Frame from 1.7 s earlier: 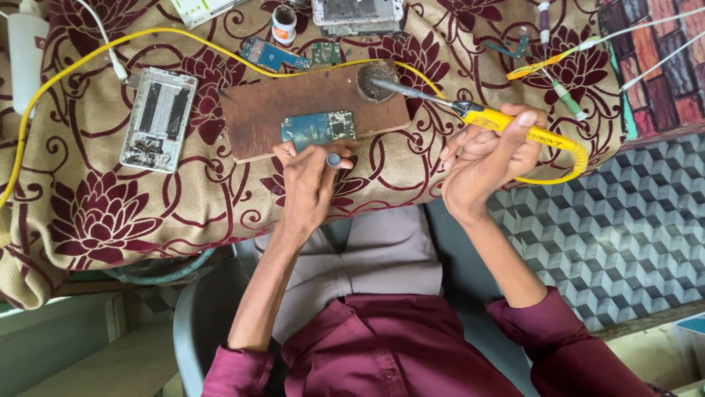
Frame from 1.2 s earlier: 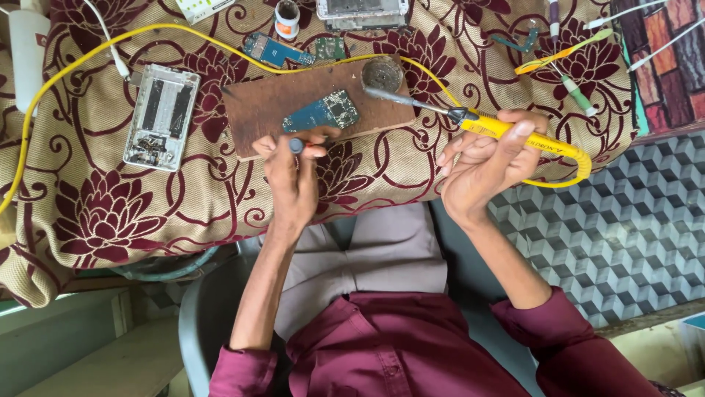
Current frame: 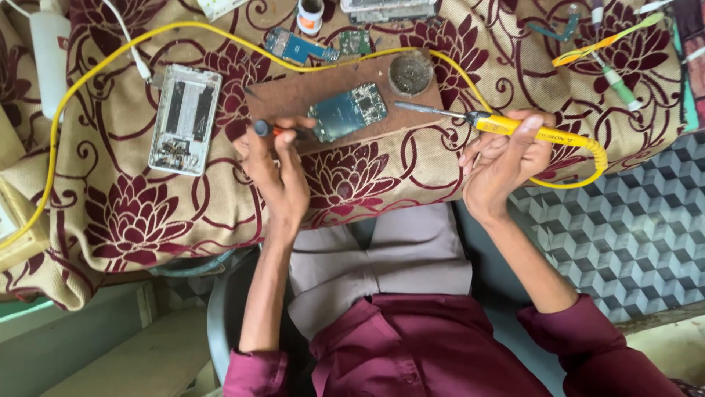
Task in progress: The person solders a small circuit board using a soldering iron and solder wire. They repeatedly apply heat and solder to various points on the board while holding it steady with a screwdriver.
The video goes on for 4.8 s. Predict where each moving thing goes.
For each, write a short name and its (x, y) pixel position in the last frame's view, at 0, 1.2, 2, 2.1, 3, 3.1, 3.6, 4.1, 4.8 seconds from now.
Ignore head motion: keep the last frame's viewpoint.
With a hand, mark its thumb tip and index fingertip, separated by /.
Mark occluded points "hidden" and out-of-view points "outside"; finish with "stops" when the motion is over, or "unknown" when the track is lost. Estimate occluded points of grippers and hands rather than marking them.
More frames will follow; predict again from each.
yellow soldering iron: (498, 125) (525, 123) (533, 132) (533, 132) (511, 139) (511, 140) (504, 141) (507, 146) (517, 143)
orange and grey screwdriver: (279, 131) (237, 85) (284, 8) (302, 21) (258, 90) (267, 81) (281, 120) (297, 120) (304, 125)
large blue phone circuit board: (347, 112) (321, 86) (341, 88) (341, 87) (380, 118) (380, 118) (380, 118) (380, 118) (361, 132)
left hand: (281, 125)/(288, 128) (244, 90)/(248, 78) (286, 15)/(294, 13) (298, 23)/(302, 24) (261, 94)/(272, 88) (264, 88)/(275, 81) (287, 123)/(292, 117) (299, 119)/(308, 119) (304, 121)/(312, 125)
right hand: (541, 122)/(508, 123) (574, 130)/(542, 126) (578, 137)/(544, 130) (582, 135)/(546, 131) (555, 136)/(523, 136) (553, 137)/(523, 132) (546, 139)/(517, 135) (548, 143)/(519, 138) (563, 139)/(529, 136)

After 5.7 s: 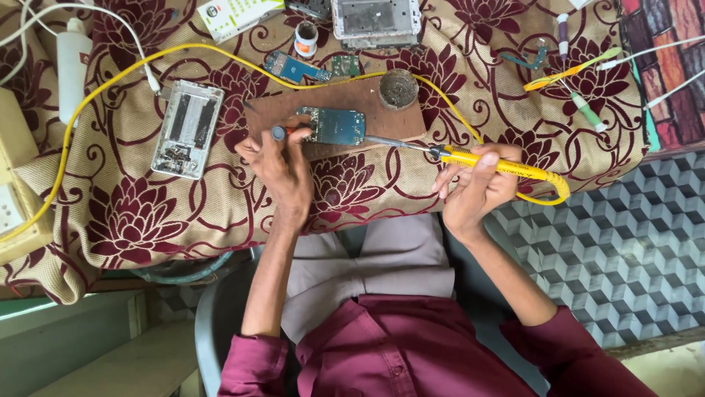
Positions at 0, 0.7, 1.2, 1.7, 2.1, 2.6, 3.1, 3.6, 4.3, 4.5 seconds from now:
yellow soldering iron: (464, 159) (517, 102) (516, 84) (509, 83) (488, 80) (480, 87) (480, 87) (466, 85) (457, 90) (449, 94)
orange and grey screwdriver: (289, 131) (278, 135) (279, 130) (269, 129) stops
large blue phone circuit board: (331, 126) (343, 118) stops
left hand: (292, 127)/(298, 132) (286, 130)/(290, 136) (287, 128)/(294, 126) (275, 124)/(281, 124) stops
right hand: (494, 158)/(482, 154) (555, 105)/(529, 99) (534, 68)/(519, 81) (542, 68)/(526, 75) (516, 67)/(506, 77) (501, 78)/(496, 90) (503, 78)/(498, 92) (487, 66)/(481, 82) (476, 85)/(469, 95) (462, 92)/(463, 101)

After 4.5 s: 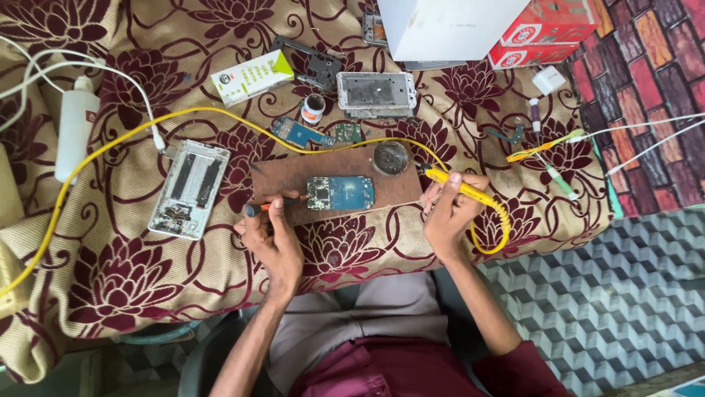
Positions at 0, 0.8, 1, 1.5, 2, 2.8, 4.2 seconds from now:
yellow soldering iron: (439, 176) (444, 171) (453, 171) (454, 163) (457, 186) (451, 217) (441, 203)
orange and grey screwdriver: (268, 205) (270, 207) (270, 207) (272, 205) (269, 207) (290, 217) (272, 200)
left hand: (275, 202)/(281, 200) (278, 201)/(284, 199) (278, 201)/(284, 200) (280, 202)/(286, 197) (275, 207)/(280, 200) (296, 215)/(308, 214) (281, 198)/(287, 193)
right hand: (451, 177)/(451, 182) (460, 166)/(453, 175) (471, 166)/(462, 174) (472, 157)/(465, 166) (496, 187)/(464, 180) (483, 222)/(465, 214) (471, 200)/(449, 199)

